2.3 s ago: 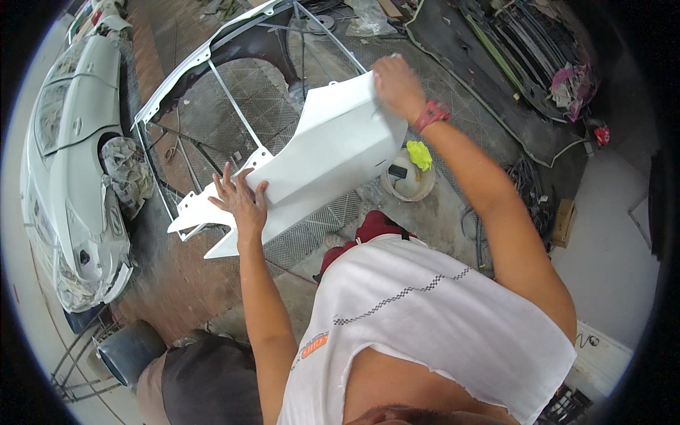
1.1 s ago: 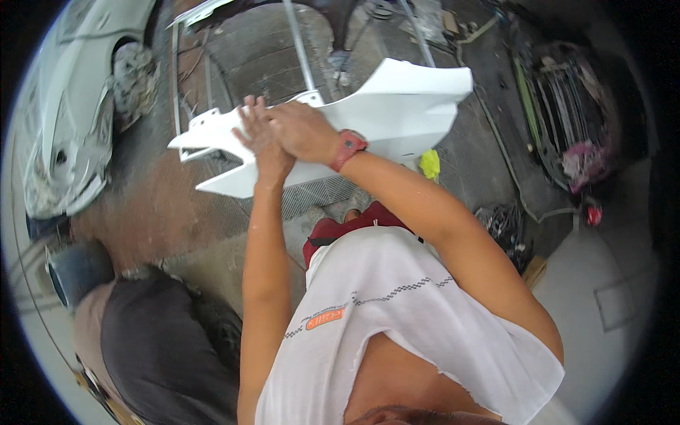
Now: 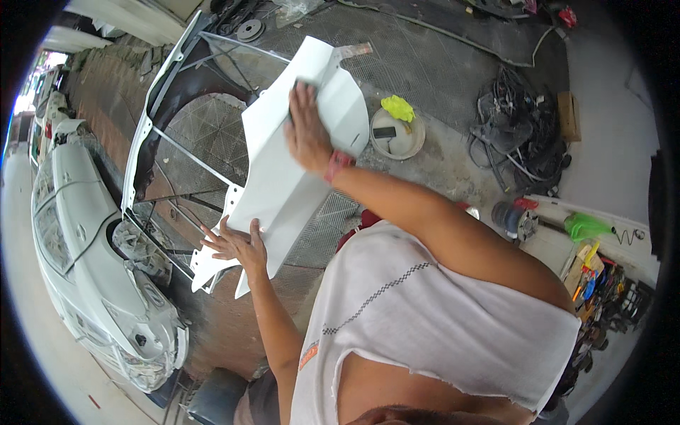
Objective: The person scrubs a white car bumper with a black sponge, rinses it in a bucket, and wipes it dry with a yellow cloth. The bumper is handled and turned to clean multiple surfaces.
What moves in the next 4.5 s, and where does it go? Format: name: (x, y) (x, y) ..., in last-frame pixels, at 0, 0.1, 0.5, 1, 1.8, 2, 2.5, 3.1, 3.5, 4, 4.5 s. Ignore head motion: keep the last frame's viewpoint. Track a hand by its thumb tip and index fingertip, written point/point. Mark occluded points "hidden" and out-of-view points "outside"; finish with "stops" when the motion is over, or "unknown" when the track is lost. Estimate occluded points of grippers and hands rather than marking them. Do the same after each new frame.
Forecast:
black sanding sponge: (304, 90) (303, 115) (308, 125) (322, 118) (319, 134) (336, 74) (317, 97) (311, 80) (260, 116) (263, 109) (326, 97)
right hand: (288, 118)/(297, 85) (287, 131)/(299, 97) (288, 134)/(303, 102) (309, 131)/(320, 104) (305, 138)/(318, 109) (314, 104)/(332, 82) (302, 101)/(325, 75) (282, 112)/(304, 73) (261, 160)/(255, 113) (274, 158)/(259, 119) (322, 115)/(323, 86)

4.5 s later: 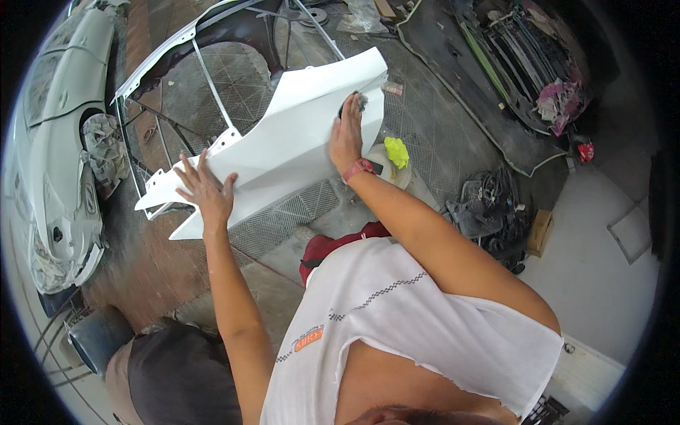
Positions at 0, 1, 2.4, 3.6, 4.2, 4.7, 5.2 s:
black sanding sponge: (354, 104) (263, 143) (180, 173) (304, 150) (338, 126) (369, 114) (322, 123)
left hand: (235, 177)/(205, 155) (281, 137)/(257, 132) (179, 160)/(158, 181) (314, 138)/(284, 139) (355, 115)/(327, 122) (388, 110)/(368, 99) (346, 108)/(320, 111)
right hand: (340, 117)/(357, 94) (402, 84)/(390, 67) (323, 63)/(339, 62) (315, 66)/(325, 65) (291, 66)/(298, 63) (288, 68)/(295, 67) (286, 70)/(293, 69)

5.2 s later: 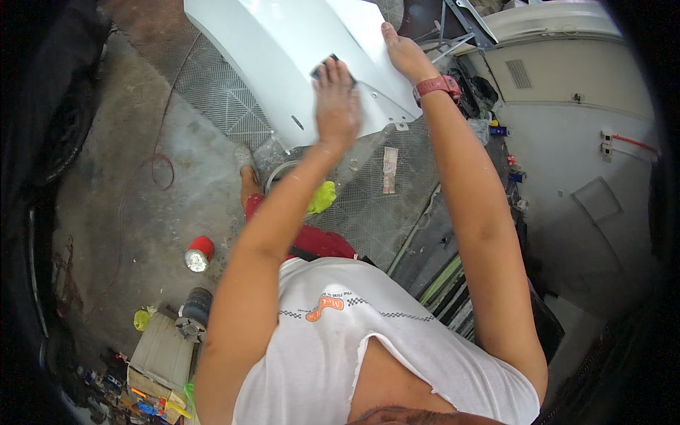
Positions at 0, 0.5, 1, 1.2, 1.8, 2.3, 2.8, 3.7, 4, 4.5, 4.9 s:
black sanding sponge: (333, 71) (336, 44) outside (306, 37) outside (271, 29) outside (201, 15) hidden hidden hidden
left hand: (358, 96)/(347, 65) (376, 57)/(342, 35) outside (328, 38)/(302, 11) outside (298, 36)/(275, 5) outside (207, 11)/(199, 20) (234, 46)/(223, 54) (257, 65)/(241, 69) (258, 36)/(232, 39)
right hand: (386, 23)/(388, 41) (390, 28)/(390, 45) (395, 33)/(393, 50) (396, 42)/(397, 56) (404, 56)/(409, 76) (408, 59)/(412, 79) (413, 63)/(416, 82) (417, 58)/(423, 85) (419, 59)/(425, 85) (418, 50)/(421, 75) (400, 40)/(404, 52)

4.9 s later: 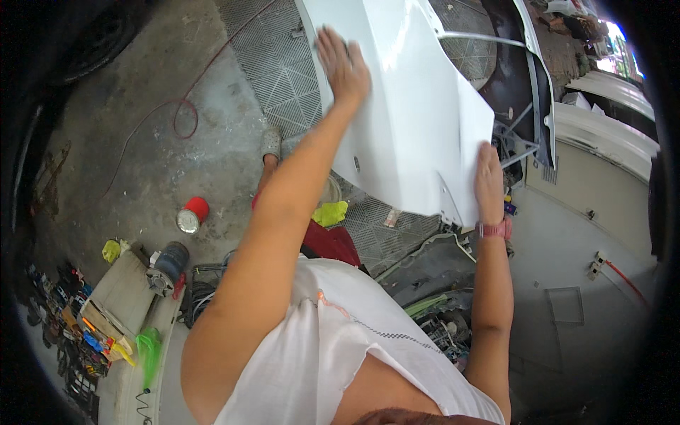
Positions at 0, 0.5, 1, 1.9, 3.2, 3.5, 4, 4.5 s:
black sanding sponge: hidden (330, 115) (348, 146) (373, 192) (392, 142) (392, 114) (392, 195) (355, 90)
left hand: (358, 55)/(327, 41) (348, 117)/(327, 112) (322, 138)/(321, 136) (344, 166)/(344, 172) (410, 146)/(372, 122) (410, 136)/(384, 103) (397, 185)/(368, 170) (356, 93)/(330, 85)
right hand: (487, 144)/(480, 147) (490, 141)/(487, 143) (521, 173)/(526, 170) (526, 171)/(549, 166) (489, 140)/(486, 143) (488, 137)/(485, 144) (491, 139)/(487, 142) (494, 143)/(494, 142)

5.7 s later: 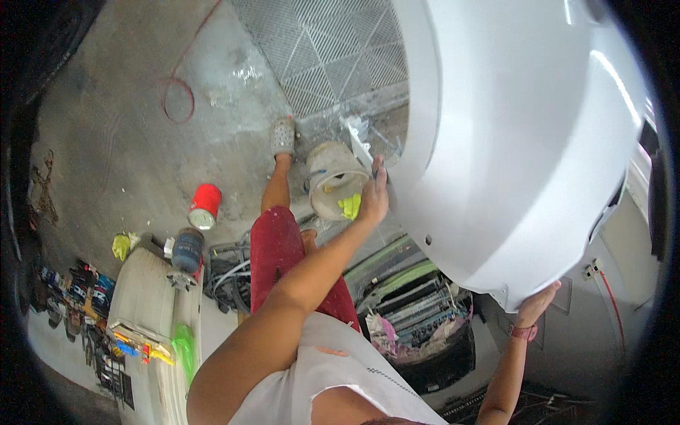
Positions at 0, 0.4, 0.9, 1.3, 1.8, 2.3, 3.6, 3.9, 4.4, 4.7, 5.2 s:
black sanding sponge: (376, 170) (371, 6) (379, 110) (226, 111) (300, 159) (348, 166) (348, 166) (348, 166) (348, 166) hidden hidden
yellow cloth: (351, 206) (351, 206) (351, 206) (351, 206) (351, 206) (351, 206) (338, 179) (318, 160) (330, 171) (348, 195) (371, 225)
left hand: (385, 173)/(376, 159) outside/(396, 5) (443, 165)/(406, 119) (253, 161)/(258, 143) (314, 241)/(310, 212) (194, 189)/(190, 167) (333, 183)/(338, 168) (315, 169)/(331, 159) (314, 173)/(332, 158) (329, 193)/(350, 175) (356, 218)/(362, 202)
right hand: (554, 283)/(548, 272) (549, 269)/(546, 255) (547, 256)/(547, 243) (473, 321)/(492, 312) (240, 321)/(241, 320) (324, 296)/(327, 290) (347, 186)/(351, 188) (322, 162)/(327, 166) (327, 180)/(337, 174) (351, 223)/(355, 214) (388, 253)/(391, 247)

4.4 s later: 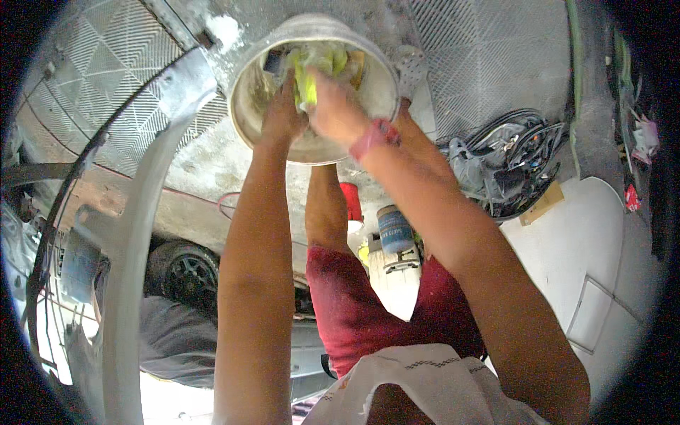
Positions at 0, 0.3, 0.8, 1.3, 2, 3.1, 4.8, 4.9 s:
yellow cloth: (313, 72) (300, 122) (323, 200) (325, 371) outside hidden outside outside
left hand: (308, 106)/(287, 68) (310, 133)/(270, 88) (290, 200)/(246, 172) (361, 405)/(271, 401) outside unknown
right hand: (309, 102)/(309, 71) (299, 217)/(278, 199) (476, 222)/(458, 188) (270, 294)/(260, 280) outside outside outside outside

